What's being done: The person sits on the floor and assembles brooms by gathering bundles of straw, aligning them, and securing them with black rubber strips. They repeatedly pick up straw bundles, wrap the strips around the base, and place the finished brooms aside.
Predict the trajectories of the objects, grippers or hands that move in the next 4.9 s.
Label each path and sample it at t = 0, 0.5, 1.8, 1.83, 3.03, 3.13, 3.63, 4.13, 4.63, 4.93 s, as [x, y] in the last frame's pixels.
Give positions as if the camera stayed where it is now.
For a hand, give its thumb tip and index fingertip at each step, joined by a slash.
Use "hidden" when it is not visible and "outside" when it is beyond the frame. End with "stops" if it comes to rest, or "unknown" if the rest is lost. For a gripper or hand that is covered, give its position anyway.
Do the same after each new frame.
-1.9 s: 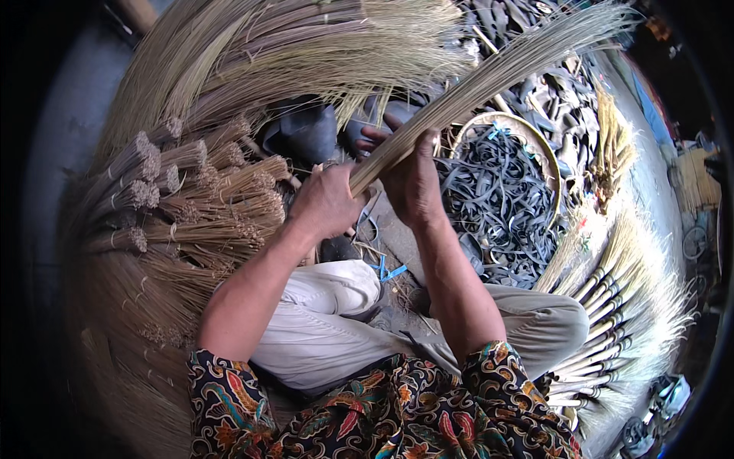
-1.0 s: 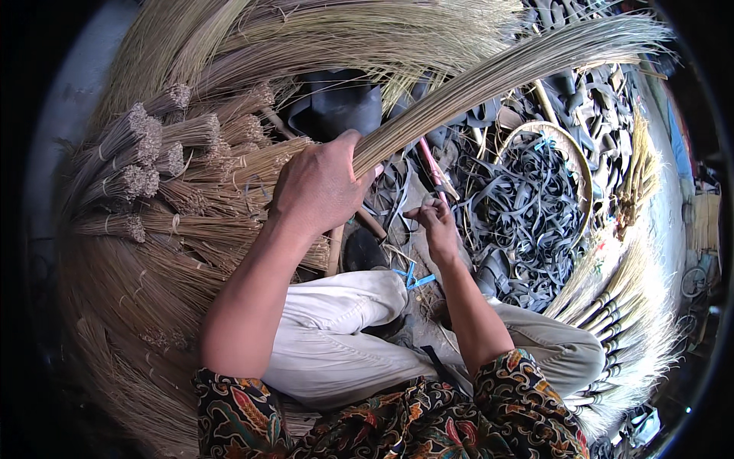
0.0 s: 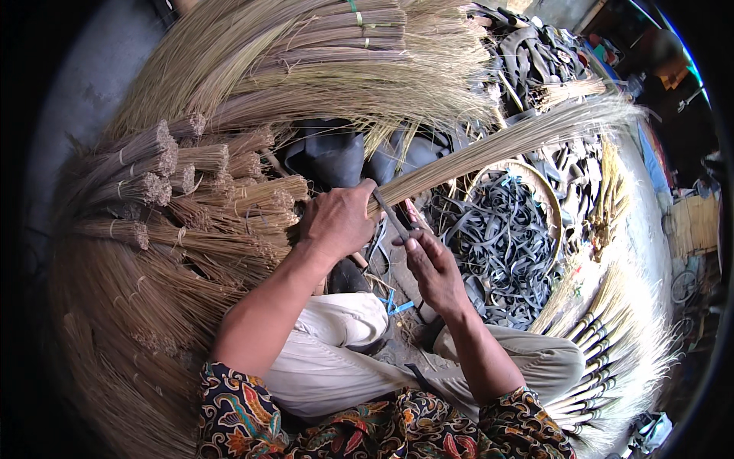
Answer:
straw bundle: [482, 154] [532, 211] [551, 212] [550, 207] [479, 162] [484, 148] [538, 179] [529, 193] [466, 113] [465, 105]
black rubber strip: [390, 213] [412, 261] [416, 276] [415, 272] [407, 230] [411, 230] [421, 238] [409, 234] [411, 207] [410, 205]
left hand: [377, 214]/[367, 197] [428, 299]/[418, 289] [434, 311]/[429, 307] [433, 303]/[425, 295] [405, 225]/[384, 219] [413, 223]/[395, 223] [436, 258]/[422, 236] [418, 249]/[410, 233] [423, 213]/[416, 207] [421, 210]/[415, 202]
right hand: [407, 243]/[396, 248] [415, 243]/[417, 239] [433, 257]/[429, 248] [435, 256]/[430, 247] [433, 276]/[434, 288] [441, 274]/[440, 286] [448, 256]/[447, 242] [426, 243]/[433, 234] [421, 236]/[431, 227] [418, 230]/[430, 217]

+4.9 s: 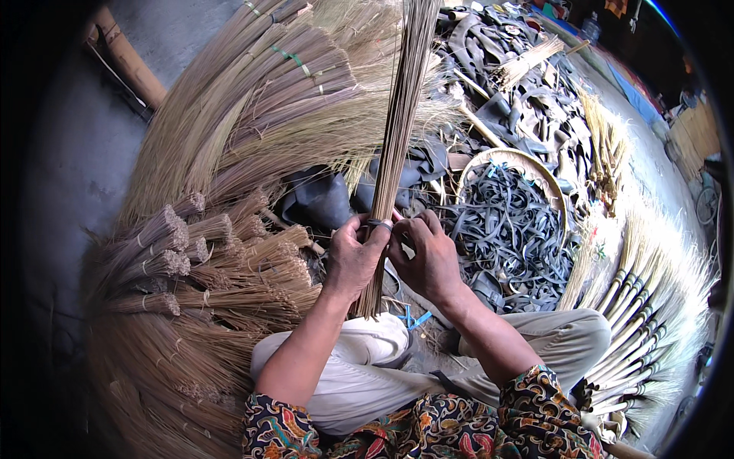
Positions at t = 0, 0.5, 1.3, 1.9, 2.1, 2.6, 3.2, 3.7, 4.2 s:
straw bundle: [399, 120] [383, 120] [376, 128] [446, 131] [539, 125] hidden hidden hidden hidden
black rubber strip: [380, 224] [398, 227] [441, 253] [461, 265] [507, 226] hidden hidden hidden hidden
straw bundle: [578, 272] [578, 272] [578, 272] [578, 272] [578, 272] [578, 272] [578, 272] [578, 272] [562, 324]
left hand: [388, 225]/[386, 220] [407, 220]/[392, 199] [441, 215]/[427, 226] [491, 213]/[479, 206] [506, 202]/[481, 181] [363, 213]/[355, 220] [353, 246]/[339, 252] [350, 251]/[344, 262] [349, 255]/[344, 267]
right hand: [393, 243]/[399, 228] [384, 271]/[390, 237] [530, 229]/[522, 213] [437, 289]/[455, 264] [488, 243]/[494, 244] [637, 267]/[633, 266] [538, 350]/[541, 355] [527, 330]/[539, 353] [518, 338]/[537, 350]

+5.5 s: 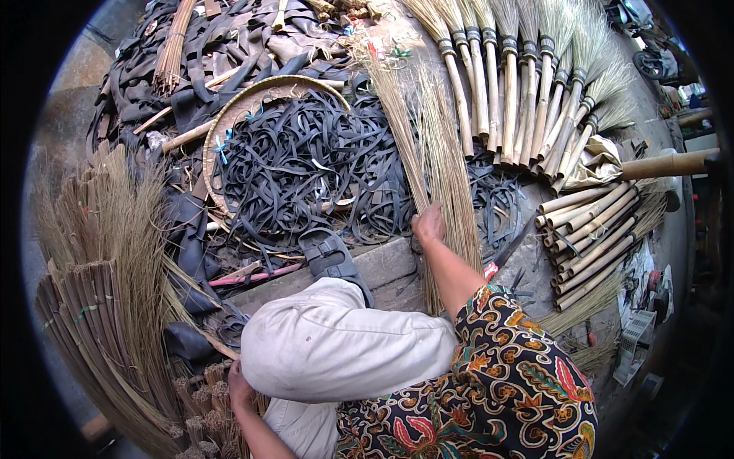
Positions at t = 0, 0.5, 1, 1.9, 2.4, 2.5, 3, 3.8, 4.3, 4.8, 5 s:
straw bundle: [416, 181] [418, 182] [412, 182] [408, 180] [409, 117] [374, 65] [110, 315] [155, 314] [132, 339] [159, 298] [157, 260]
left hand: [246, 362]/[248, 360] [250, 362]/[248, 359] [250, 362]/[248, 357] [248, 359]/[251, 359] [222, 329]/[228, 325] [208, 313]/[211, 302] [222, 290]/[215, 285] [257, 290]/[241, 283] [244, 310]/[230, 302] [277, 281]/[262, 275] [285, 279]/[276, 276]
right hand: [417, 217]/[435, 208] [423, 219]/[435, 215] [413, 217]/[427, 212] [414, 215]/[419, 214] [392, 148]/[395, 147] [354, 109]/[357, 108] [84, 358]/[92, 338] [212, 326]/[211, 318] [173, 349]/[175, 338] [225, 321]/[223, 311] [210, 301]/[219, 299]

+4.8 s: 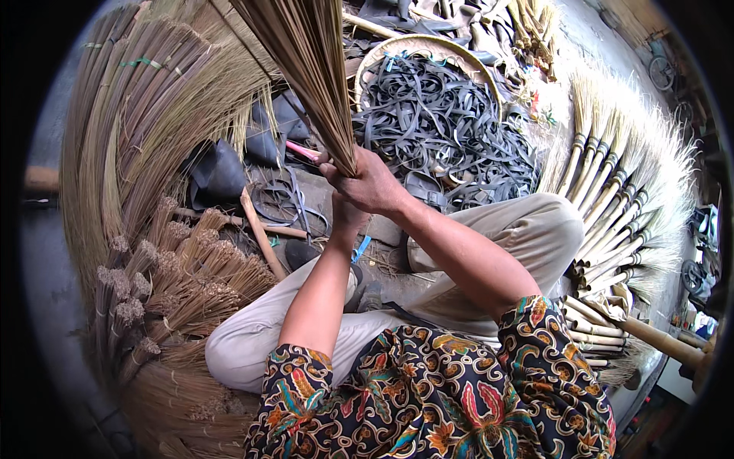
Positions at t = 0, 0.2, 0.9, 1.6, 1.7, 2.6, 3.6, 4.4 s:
straw bundle: [321, 92] [367, 67] [383, 30] [231, 101] [210, 119] [205, 133] [236, 100] [277, 100]
black rubber strip: hidden hidden hidden hidden hidden [308, 197] [193, 204] [255, 219]
left hand: [372, 187]/[363, 172] [379, 192]/[370, 184] [374, 191]/[362, 179] [222, 210]/[210, 208] [211, 214]/[201, 214] [200, 223]/[192, 224] [217, 217]/[183, 200] [261, 247]/[253, 222]
right hand: [329, 174]/[330, 166] [333, 146]/[337, 153] [330, 122]/[329, 130] [279, 143]/[280, 148] [301, 180]/[310, 179] [305, 200]/[317, 189] [211, 208]/[220, 220] [258, 215]/[262, 214]

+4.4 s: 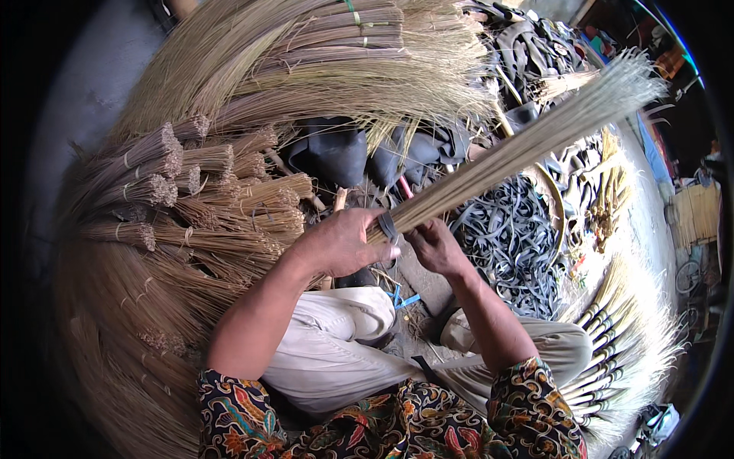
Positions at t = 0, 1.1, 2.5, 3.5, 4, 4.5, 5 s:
straw bundle: [493, 166] [471, 149] [483, 142] [532, 171] [483, 136] [450, 75] [462, 98]
black rubber strip: [388, 226] [391, 206] [416, 226] [418, 225] [413, 207] [406, 178] [409, 184]
left hand: [396, 255]/[388, 228] [371, 211]/[373, 191] [414, 210]/[390, 218] [423, 238]/[419, 222] [425, 215]/[413, 214] [417, 173]/[417, 176] [425, 186]/[421, 187]
right hand: [398, 226]/[394, 226] [405, 232]/[404, 244] [447, 269]/[454, 283] [431, 218]/[432, 206] [435, 225]/[435, 207] [418, 208]/[430, 191] [426, 199]/[444, 182]

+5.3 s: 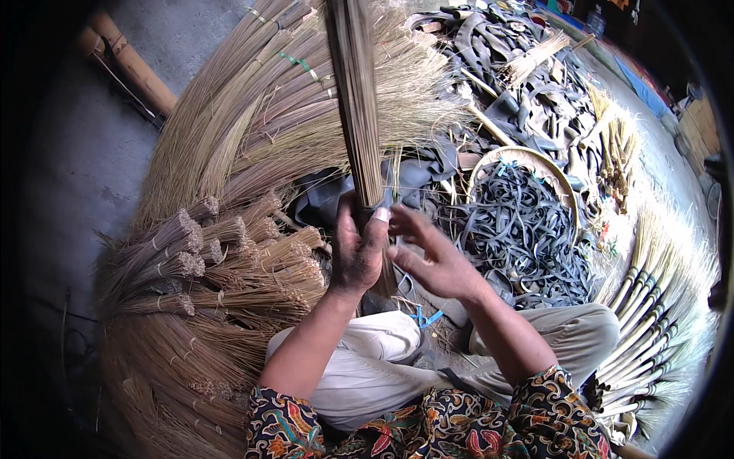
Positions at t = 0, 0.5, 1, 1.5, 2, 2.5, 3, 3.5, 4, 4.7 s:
straw bundle: [359, 120] [324, 130] [377, 133] [363, 164] [430, 131] [561, 128] hidden hidden hidden hidden
black rubber strip: [369, 213] [394, 259] [435, 256] [477, 240] [513, 226] [542, 214] hidden hidden hidden hidden
straw bundle: [606, 281] [606, 281] [606, 281] [606, 281] [606, 281] [606, 281] [606, 281] [549, 362] [549, 356] [560, 365]
left hand: [386, 214]/[383, 193] [381, 176]/[384, 195] [440, 202]/[427, 214] [440, 237]/[434, 250] [501, 217]/[493, 229] [480, 213]/[469, 203] [302, 225]/[301, 235] [284, 231]/[276, 243] [288, 230]/[277, 242] [297, 228]/[288, 240]
right hand: [388, 244]/[393, 208] [380, 309]/[397, 310] [528, 231]/[527, 208] [521, 249]/[518, 238] [472, 283]/[477, 276] [528, 237]/[524, 241] [658, 238]/[653, 237] [538, 370]/[546, 384] [532, 359]/[546, 373] [547, 368]/[544, 375]

